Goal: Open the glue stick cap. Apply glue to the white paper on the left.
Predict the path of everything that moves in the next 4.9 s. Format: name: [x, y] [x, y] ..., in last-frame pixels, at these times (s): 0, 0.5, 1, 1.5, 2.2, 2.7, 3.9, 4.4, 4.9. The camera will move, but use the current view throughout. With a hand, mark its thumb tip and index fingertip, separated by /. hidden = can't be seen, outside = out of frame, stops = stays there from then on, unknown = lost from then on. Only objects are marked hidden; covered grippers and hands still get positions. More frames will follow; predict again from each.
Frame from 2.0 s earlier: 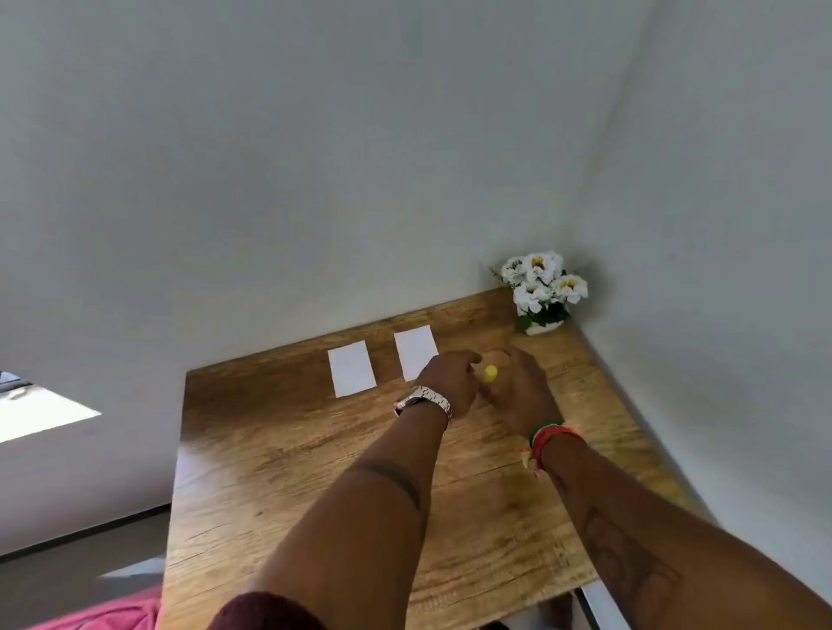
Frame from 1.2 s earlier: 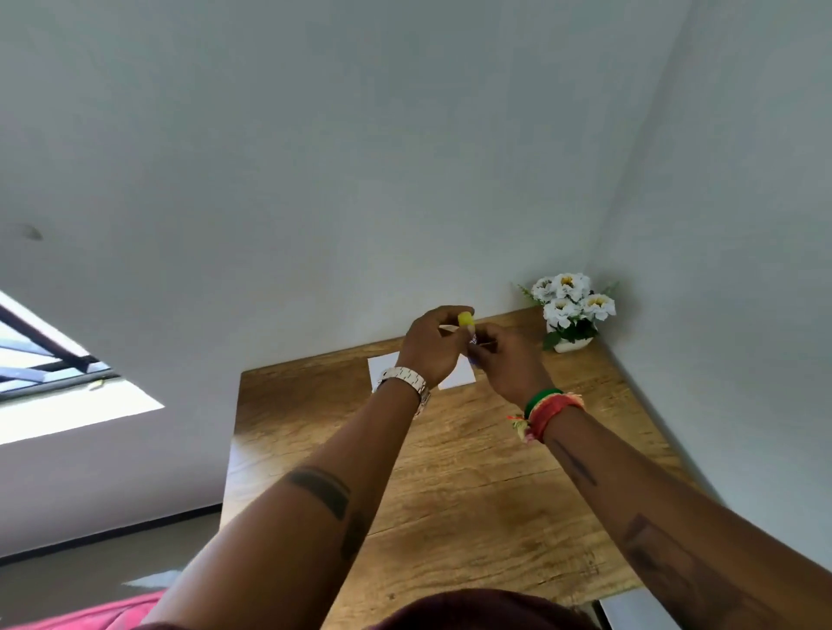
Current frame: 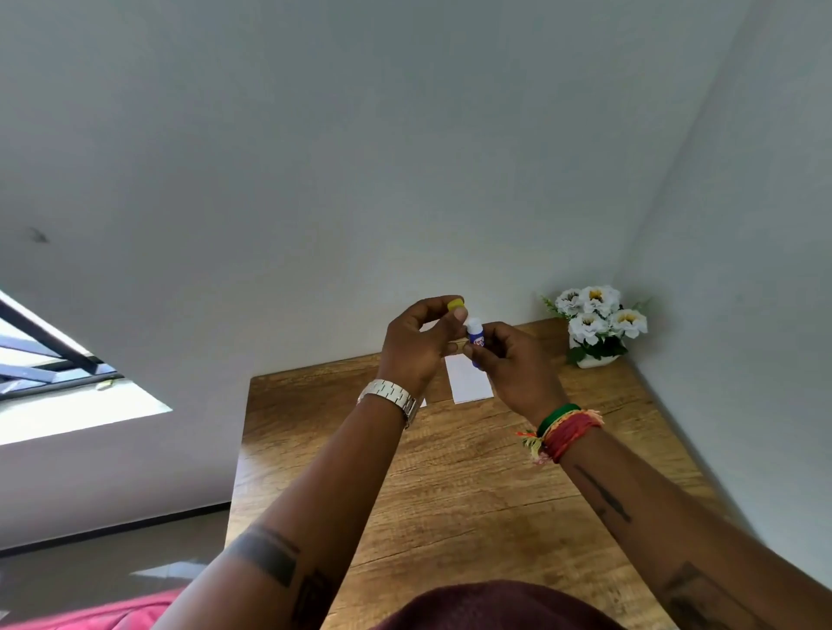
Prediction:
blue glue stick: [476, 336] [548, 362] [543, 365] [485, 355] [456, 371] [457, 357] [447, 329] stops
yellow glue stick cap: [456, 307] [531, 387] [531, 412] hidden hidden hidden hidden hidden hidden
left hand: [460, 309]/[457, 301] [536, 391]/[530, 381] [529, 418]/[527, 401] [495, 356]/[483, 350] [460, 366]/[451, 355] [462, 355]/[451, 344] [451, 322]/[439, 314] [448, 326]/[438, 313] [451, 319]/[438, 305]
right hand: [466, 343]/[468, 332] [539, 368]/[542, 363] [534, 371]/[537, 364] [477, 372]/[490, 359] [461, 400]/[458, 392] [449, 385]/[458, 383] [444, 361]/[452, 342] [449, 354]/[442, 336] [468, 334]/[440, 331]

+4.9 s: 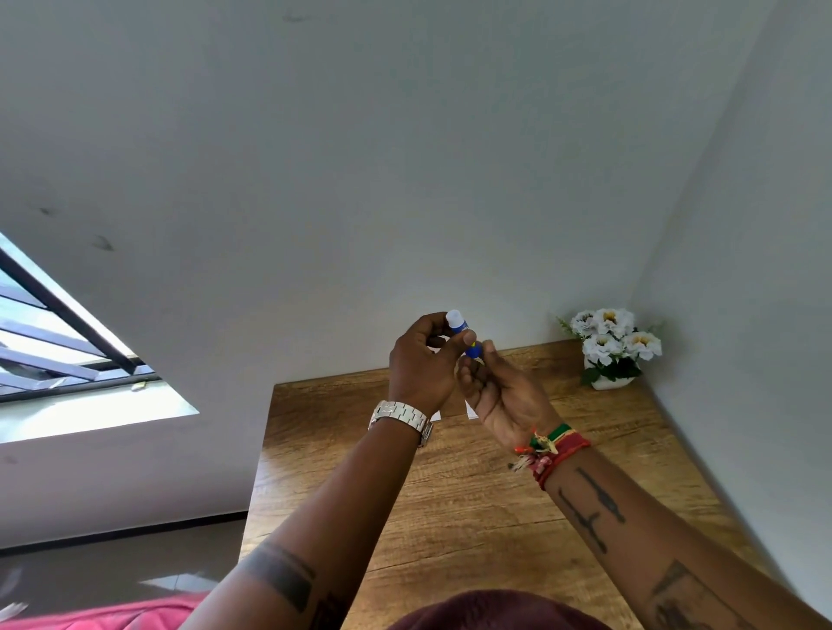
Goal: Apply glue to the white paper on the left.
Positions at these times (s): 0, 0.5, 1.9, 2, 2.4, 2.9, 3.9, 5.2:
blue glue stick: [465, 336] [471, 344] [478, 342] [479, 341] [477, 343] [469, 340] [461, 362] [460, 430]
white paper: [435, 417] [435, 417] [435, 417] [435, 417] [435, 417] [435, 417] [435, 417] [430, 453]
left hand: [468, 331]/[456, 318] [476, 339]/[465, 324] [482, 336]/[472, 325] [482, 335]/[472, 323] [479, 336]/[469, 325] [471, 335]/[463, 325] [416, 381]/[420, 371] [435, 474]/[428, 440]
right hand: [484, 346]/[457, 344] [489, 347]/[459, 349] [495, 347]/[465, 351] [498, 343]/[462, 353] [495, 345]/[461, 358] [493, 344]/[464, 353] [468, 359]/[458, 365] [448, 434]/[449, 423]

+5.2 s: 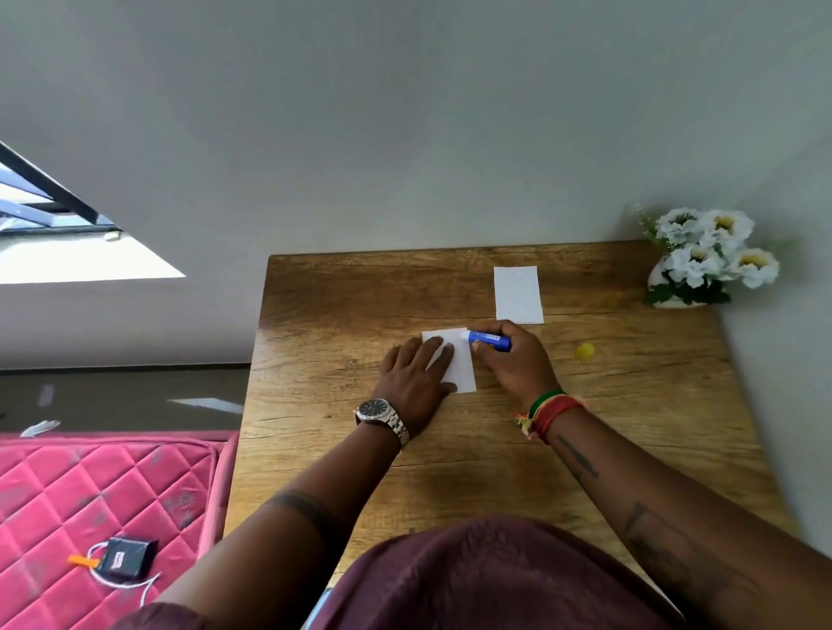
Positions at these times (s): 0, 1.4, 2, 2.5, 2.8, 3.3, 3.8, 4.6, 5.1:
blue glue stick: [489, 340] [490, 375] [484, 360] [509, 359] [513, 354] [495, 331] [491, 342] [518, 348] [505, 335]
white paper: [450, 361] [454, 364] [453, 362] [466, 376] [465, 376] [470, 375] [469, 376] [470, 386] [473, 377]
left hand: [453, 382]/[448, 343] [457, 382]/[448, 327] [457, 381]/[448, 326] [433, 382]/[431, 355] [453, 391]/[466, 370] [452, 389]/[464, 361] [449, 389]/[464, 360] [471, 389]/[455, 373] [454, 386]/[458, 363]
right hand: [474, 342]/[476, 330] [480, 381]/[479, 369] [476, 365]/[474, 353] [496, 361]/[497, 352] [498, 356]/[507, 347] [487, 342]/[488, 337] [483, 351]/[487, 347] [507, 355]/[510, 354] [494, 343]/[498, 334]

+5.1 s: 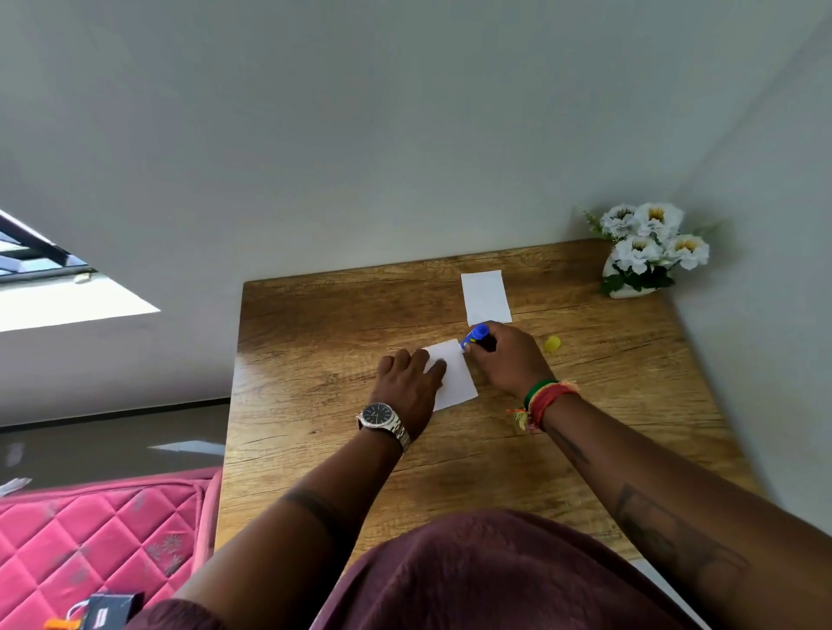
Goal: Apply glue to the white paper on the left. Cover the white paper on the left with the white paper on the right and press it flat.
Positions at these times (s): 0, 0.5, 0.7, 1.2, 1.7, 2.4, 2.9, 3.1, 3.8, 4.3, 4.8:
blue glue stick: [476, 335] [464, 332] [463, 342] [471, 371] [481, 376] [482, 364] [480, 383] [491, 372] [474, 317] [561, 325] [578, 339]
left hand: [432, 389]/[434, 367] [445, 386]/[440, 360] [446, 383]/[439, 358] [446, 380]/[441, 354] [444, 378]/[438, 358] [446, 382]/[430, 368] [446, 381]/[429, 368] [441, 372]/[428, 366] [482, 313]/[484, 302] [528, 338]/[509, 306] [524, 339]/[511, 319]
right hand: [466, 344]/[470, 336] [458, 340]/[459, 335] [457, 348]/[460, 344] [466, 378]/[468, 367] [473, 386]/[476, 382] [476, 370]/[480, 359] [471, 395]/[476, 390] [474, 380]/[479, 370] [483, 340]/[473, 321] [547, 337]/[551, 326] [575, 356]/[580, 345]

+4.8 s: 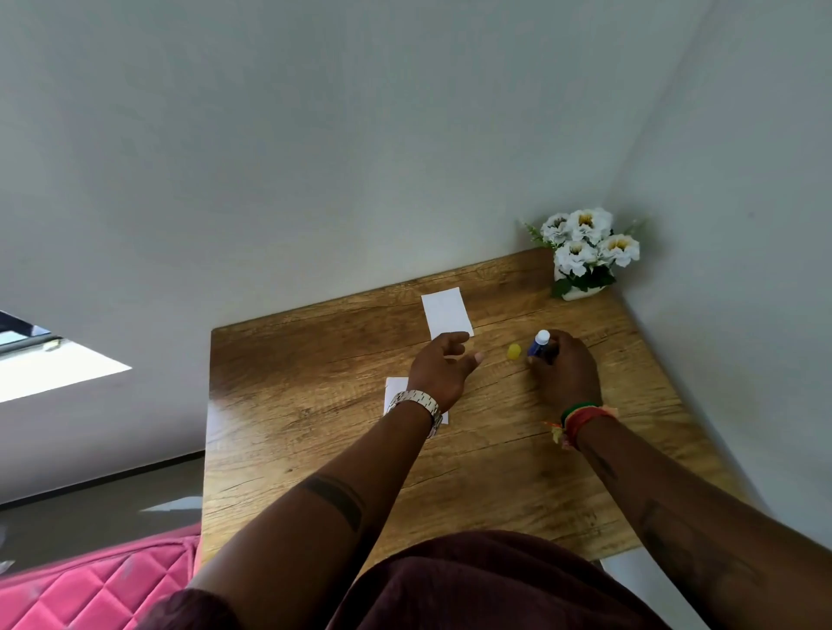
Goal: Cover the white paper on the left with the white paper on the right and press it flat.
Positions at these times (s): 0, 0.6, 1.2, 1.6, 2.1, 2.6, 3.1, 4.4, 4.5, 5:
white paper: [447, 314] [447, 314] [444, 315] [435, 324] [413, 334] [419, 376] [417, 397] [419, 390] stops
left hand: [480, 351]/[467, 334] [440, 353]/[439, 341] [415, 348]/[417, 339] [410, 339]/[411, 334] [393, 335]/[392, 338] [392, 381]/[391, 393] [386, 399]/[382, 403] [386, 389]/[383, 396] stops
right hand: [536, 361]/[539, 349] [453, 355]/[467, 350] [431, 350]/[439, 318] [437, 345]/[436, 336] [417, 337]/[426, 313] [443, 369]/[446, 362] [444, 382]/[447, 378] [444, 377]/[448, 377] [444, 377]/[448, 377] [445, 375]/[452, 371]

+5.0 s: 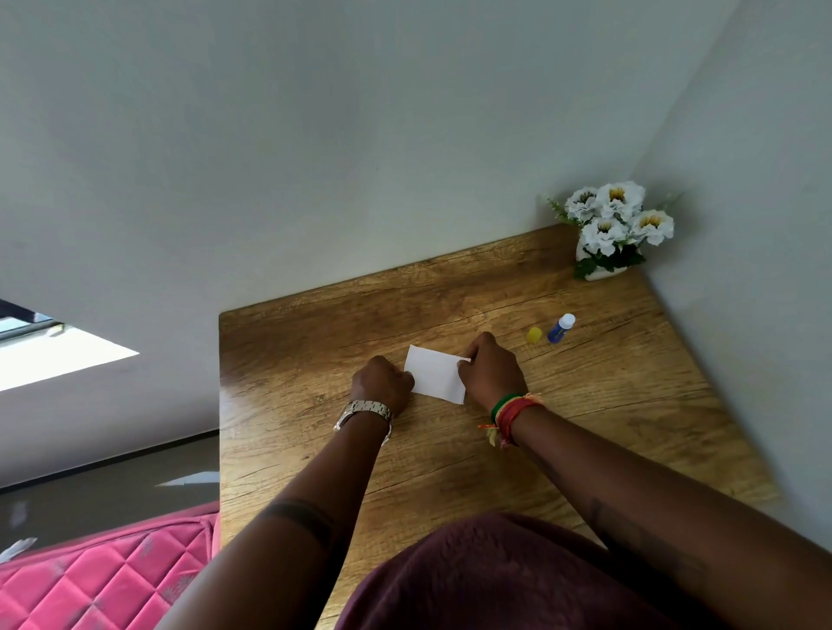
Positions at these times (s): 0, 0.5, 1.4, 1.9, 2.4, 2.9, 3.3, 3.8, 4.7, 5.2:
left hand: [401, 375]/[397, 379] [435, 392]/[434, 364] [427, 404]/[419, 368] [433, 394]/[429, 357] [434, 410]/[423, 367] [404, 383]/[423, 343] [410, 397]/[415, 351] [408, 399]/[415, 348] [434, 383]/[417, 346] [433, 384]/[412, 343]
right hand: [463, 360]/[470, 355] [462, 358]/[470, 351] [439, 411]/[453, 352] [439, 408]/[450, 349] [437, 407]/[448, 351] [455, 401]/[430, 377] [456, 397]/[426, 369] [471, 425]/[440, 394] [487, 388]/[478, 373] [447, 379]/[436, 339]

